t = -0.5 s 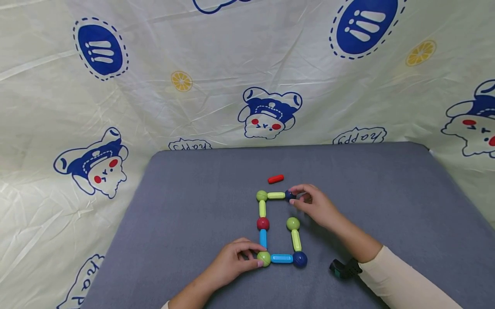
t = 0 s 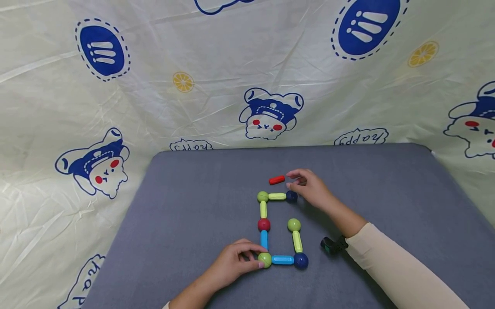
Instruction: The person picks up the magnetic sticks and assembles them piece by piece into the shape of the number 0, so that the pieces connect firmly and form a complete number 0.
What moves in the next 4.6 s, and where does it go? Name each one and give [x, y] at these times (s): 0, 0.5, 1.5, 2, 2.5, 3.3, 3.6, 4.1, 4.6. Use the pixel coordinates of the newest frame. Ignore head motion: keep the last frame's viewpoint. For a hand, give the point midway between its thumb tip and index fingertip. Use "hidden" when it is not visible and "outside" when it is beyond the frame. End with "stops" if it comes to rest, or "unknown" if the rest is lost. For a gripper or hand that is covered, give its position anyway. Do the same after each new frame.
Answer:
red magnetic stick: [277, 180] [277, 180] [277, 179] [285, 172] [289, 177] [292, 204] [294, 207] stops
right hand: [295, 180] [289, 175] [285, 180] [293, 173] [298, 178] [301, 201] [301, 204] stops

